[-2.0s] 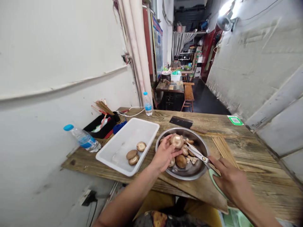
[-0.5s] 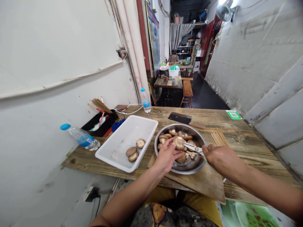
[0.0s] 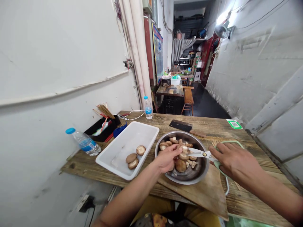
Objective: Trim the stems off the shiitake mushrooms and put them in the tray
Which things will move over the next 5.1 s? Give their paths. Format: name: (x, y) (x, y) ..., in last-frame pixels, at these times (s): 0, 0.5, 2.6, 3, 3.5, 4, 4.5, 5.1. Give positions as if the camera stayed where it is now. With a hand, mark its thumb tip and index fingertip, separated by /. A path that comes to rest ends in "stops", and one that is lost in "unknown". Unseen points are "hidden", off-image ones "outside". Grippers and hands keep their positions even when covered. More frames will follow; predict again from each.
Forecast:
green-handled scissors: (206, 155) (209, 154) hidden (208, 159) (205, 156) (203, 158) (195, 155) (199, 150)
shiitake mushroom: (183, 151) (179, 144) (182, 152) (181, 147) (182, 146) (182, 150) (186, 149) (187, 152)
left hand: (182, 148)/(184, 145) (182, 148)/(177, 138) (181, 148)/(180, 141) (180, 144)/(179, 139) (184, 149)/(181, 139) (183, 151)/(181, 142) (187, 153)/(183, 140) (188, 155)/(185, 143)

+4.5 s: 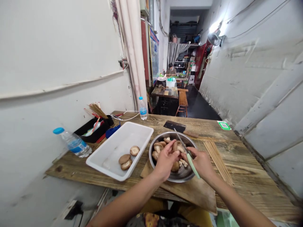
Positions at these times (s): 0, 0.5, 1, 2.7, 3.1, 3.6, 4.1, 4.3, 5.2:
green-handled scissors: (187, 153) (191, 148) (205, 158) (205, 168) (195, 156) (194, 152) (193, 154) (194, 155) (198, 153)
shiitake mushroom: (179, 148) (180, 150) (135, 142) (123, 148) stops
shiitake mushroom: hidden hidden (186, 152) (180, 140) (173, 144) (175, 141) (176, 143) (177, 144) (177, 140)
left hand: (180, 151)/(176, 140) (181, 154)/(178, 142) (139, 144)/(136, 135) (180, 137)/(177, 136) (171, 137)/(173, 135) (172, 136)/(175, 134) (174, 137)/(174, 132) (174, 139)/(175, 134) (175, 141)/(174, 134)
right hand: (183, 154)/(184, 152) (185, 149)/(189, 159) (197, 159)/(203, 168) (197, 170)/(198, 164) (199, 163)/(198, 154) (200, 159)/(199, 151) (196, 160)/(200, 157) (198, 160)/(202, 160) (211, 160)/(208, 156)

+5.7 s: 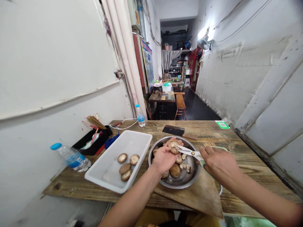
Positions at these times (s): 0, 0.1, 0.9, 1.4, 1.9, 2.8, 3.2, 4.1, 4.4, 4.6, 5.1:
green-handled scissors: (195, 154) (195, 154) (203, 151) (201, 156) (196, 156) (195, 155) (194, 158) (197, 146) (202, 162) (203, 166) (212, 176)
shiitake mushroom: (174, 147) (174, 147) (174, 149) (176, 147) (177, 145) (177, 143) (175, 147) (171, 150) (131, 152) (129, 155) (123, 162)
left hand: (172, 149)/(175, 137) (172, 149)/(175, 138) (175, 156)/(174, 141) (172, 145)/(174, 139) (171, 143)/(174, 137) (171, 142)/(173, 134) (170, 143)/(172, 138) (165, 144)/(169, 140) (135, 151)/(131, 143) (127, 158)/(125, 152) (158, 154)/(162, 151)
right hand: (205, 157)/(203, 153) (204, 157)/(203, 153) (218, 154)/(214, 153) (205, 161)/(209, 158) (198, 163)/(204, 158) (197, 162)/(203, 160) (197, 165)/(205, 165) (190, 147)/(189, 147) (196, 161)/(199, 161) (200, 170)/(203, 168) (206, 179)/(206, 166)

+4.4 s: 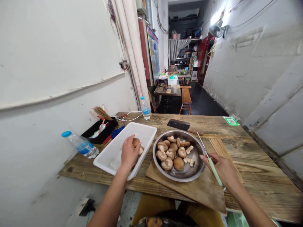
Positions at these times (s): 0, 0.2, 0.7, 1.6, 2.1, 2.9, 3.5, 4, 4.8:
green-handled scissors: (208, 158) (209, 162) (218, 172) (199, 152) (198, 150) (198, 152) (201, 147) (199, 148) (204, 146)
shiitake mushroom: (136, 143) (134, 145) (129, 152) stops
shiitake mushroom: (161, 155) (161, 155) (161, 155) (174, 140) (172, 140) (176, 148) (173, 138) (178, 135) (180, 139)
left hand: (140, 142)/(136, 134) (132, 148)/(131, 143) (162, 146)/(167, 144) (169, 133)/(175, 134) (164, 131)/(175, 133) (169, 135)/(181, 141) (168, 133)/(171, 129) (173, 134)/(175, 128) (176, 138)/(180, 132)
right hand: (202, 156)/(204, 156) (206, 165)/(208, 163) (211, 175)/(212, 162) (204, 160)/(201, 151) (203, 158)/(200, 150) (201, 159)/(203, 153) (204, 153)/(207, 151) (200, 154)/(204, 151) (212, 152)/(211, 148)

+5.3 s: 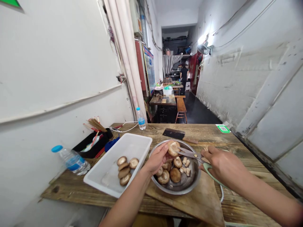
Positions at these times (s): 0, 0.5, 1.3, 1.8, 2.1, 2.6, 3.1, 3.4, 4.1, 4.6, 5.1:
green-handled scissors: (197, 156) (197, 158) (196, 160) (195, 160) (195, 160) (205, 167) (202, 173) (207, 181) (208, 186) (195, 169) (192, 162)
shiitake mushroom: (174, 149) (175, 153) (171, 147) (170, 146) (172, 147) (163, 146) (132, 154) (131, 154) (129, 154) stops
shiitake mushroom: hidden hidden hidden hidden hidden (177, 162) (177, 162) (177, 162) (180, 159) (172, 152) (170, 153)
left hand: (170, 145)/(174, 141) (171, 149)/(175, 144) (175, 155)/(169, 139) (173, 154)/(168, 139) (175, 155)/(170, 140) (167, 151)/(162, 138) (135, 152)/(135, 150) (137, 147)/(135, 147) (180, 159)/(178, 155) (168, 151)/(170, 150) (166, 149)/(170, 150)

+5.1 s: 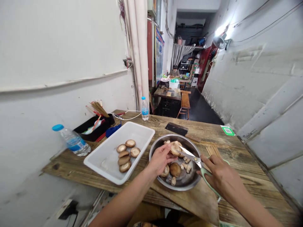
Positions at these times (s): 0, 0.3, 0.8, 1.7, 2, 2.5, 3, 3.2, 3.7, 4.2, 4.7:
green-handled scissors: (197, 161) (198, 160) (201, 162) (201, 163) (201, 161) (200, 163) (201, 161) (207, 157) (203, 160) (201, 161) (206, 158)
shiitake mushroom: (176, 149) (176, 152) (181, 155) (179, 149) (181, 146) (183, 151) (181, 155) (179, 151) (182, 148) (183, 150) (177, 145)
left hand: (172, 144)/(175, 145) (175, 145)/(178, 150) (179, 147)/(180, 155) (181, 152)/(178, 139) (183, 151)/(177, 137) (183, 154)/(180, 142) (176, 147)/(182, 147) (175, 148)/(179, 139) (179, 150)/(182, 137) (181, 152)/(182, 138) (175, 148)/(175, 135)
right hand: (203, 170)/(200, 158) (205, 168)/(202, 158) (213, 165)/(209, 163) (204, 173)/(206, 166) (204, 171)/(206, 165) (211, 167)/(210, 170) (207, 167)/(208, 161) (213, 164)/(212, 157) (206, 169)/(208, 162) (203, 171)/(207, 164) (201, 168)/(205, 172)

